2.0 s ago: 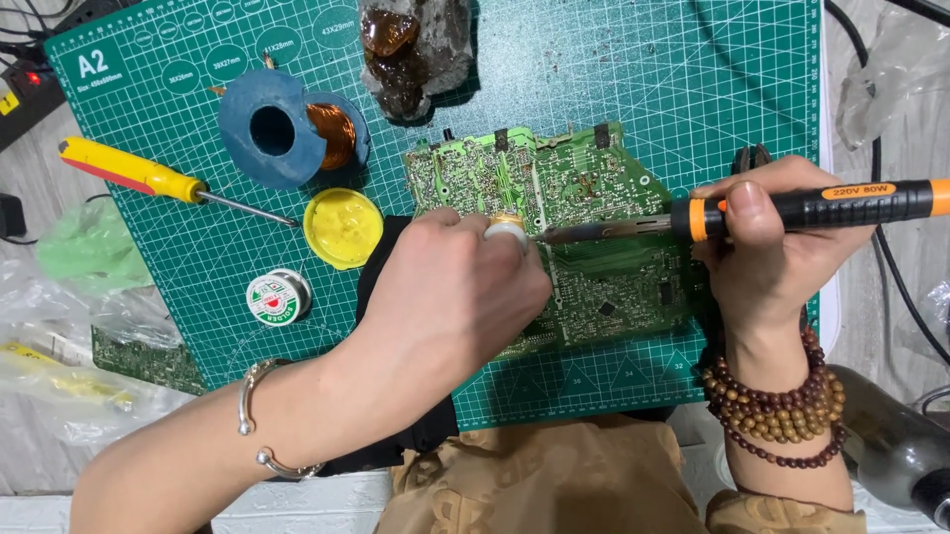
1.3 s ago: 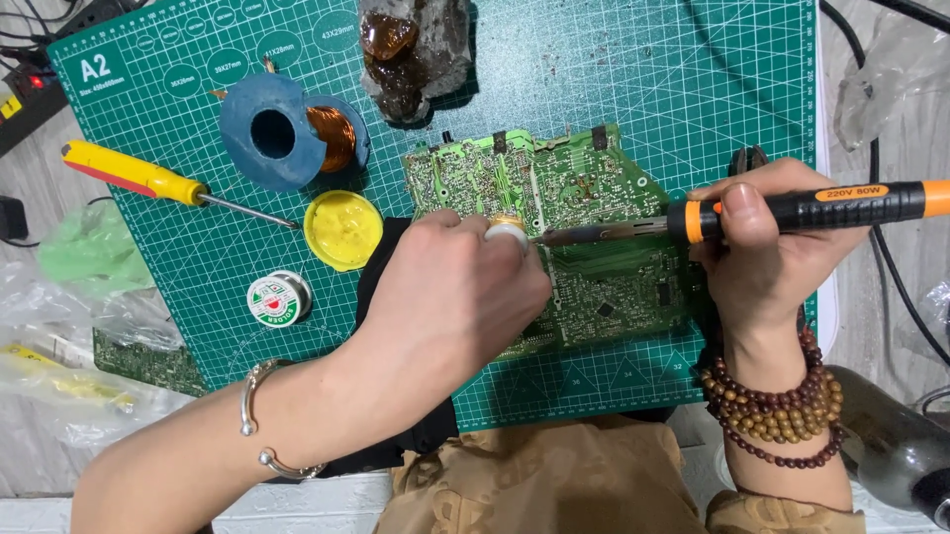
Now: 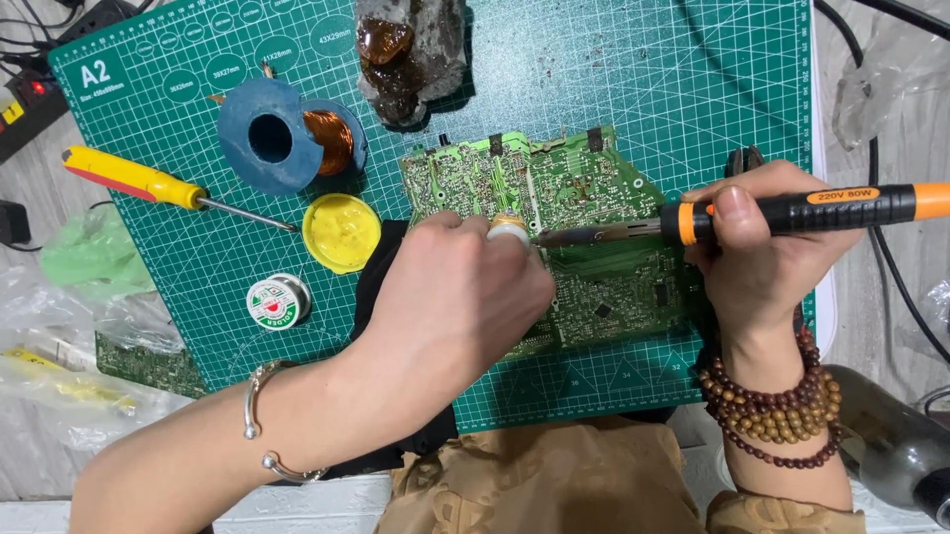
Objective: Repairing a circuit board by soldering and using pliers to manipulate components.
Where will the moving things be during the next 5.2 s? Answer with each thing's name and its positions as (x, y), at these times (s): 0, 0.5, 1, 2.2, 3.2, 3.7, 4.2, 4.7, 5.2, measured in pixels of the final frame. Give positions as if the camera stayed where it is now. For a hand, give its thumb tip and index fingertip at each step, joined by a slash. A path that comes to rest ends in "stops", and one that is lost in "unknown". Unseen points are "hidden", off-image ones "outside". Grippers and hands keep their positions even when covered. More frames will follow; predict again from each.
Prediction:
black and orange soldering iron: (705, 223) (704, 223) (707, 221) (733, 211) (726, 223) (728, 221) (742, 220) (738, 220) (734, 217)
left hand: (505, 257)/(494, 285) (506, 260)/(493, 288) (507, 260)/(492, 287) (472, 257)/(466, 260) (458, 258)/(458, 256) (461, 257)/(462, 253) (468, 268)/(474, 250) (469, 259)/(471, 249) (469, 255)/(463, 255)
right hand: (729, 196)/(716, 205) (727, 198)/(717, 203) (732, 196)/(718, 204) (764, 182)/(739, 198) (755, 199)/(722, 205) (757, 194)/(725, 204) (778, 189)/(753, 203) (770, 189)/(752, 202) (766, 188)/(749, 202)

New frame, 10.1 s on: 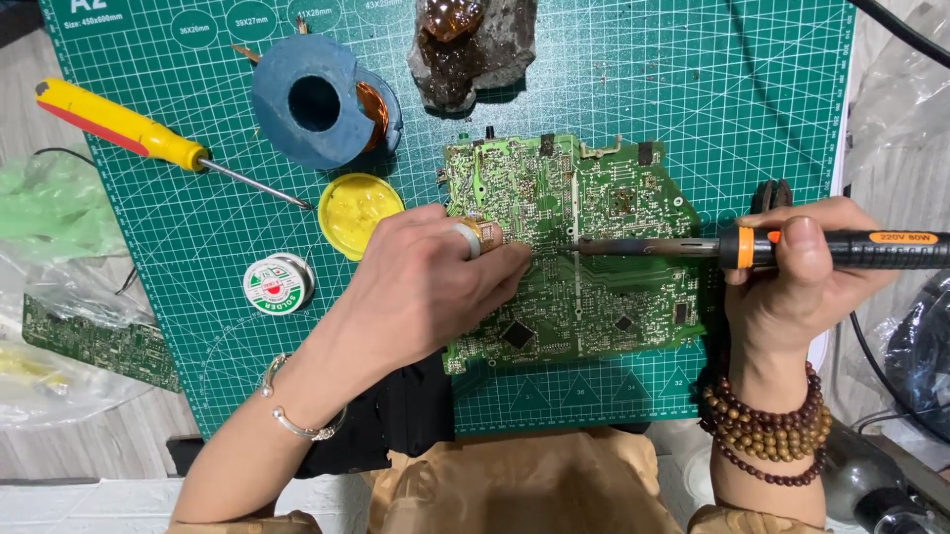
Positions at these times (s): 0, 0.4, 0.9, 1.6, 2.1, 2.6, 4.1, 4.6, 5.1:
left hand: (514, 270)/(514, 254) (516, 268)/(514, 255) (515, 266)/(514, 256) (517, 266)/(514, 256) (500, 261)/(504, 239) (500, 265)/(513, 244) (496, 260)/(509, 242) stops
right hand: (801, 225)/(775, 234) (799, 226)/(774, 233) (794, 224)/(766, 235) (816, 220)/(788, 230) (808, 221)/(784, 234) (799, 225)/(777, 234) (781, 230)/(749, 231) stops

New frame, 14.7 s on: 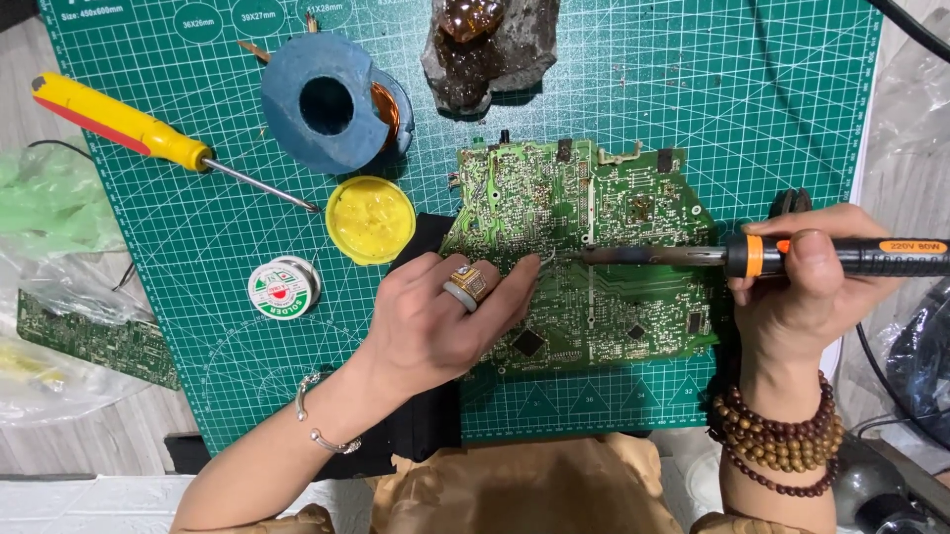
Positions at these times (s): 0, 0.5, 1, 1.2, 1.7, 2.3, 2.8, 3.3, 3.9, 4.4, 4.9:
right hand: (808, 237)/(774, 240) (801, 236)/(769, 237) (799, 235)/(768, 237) (800, 235)/(770, 238) (799, 236)/(768, 236) (825, 227)/(793, 234) (817, 225)/(780, 235) (798, 231)/(769, 234) stops

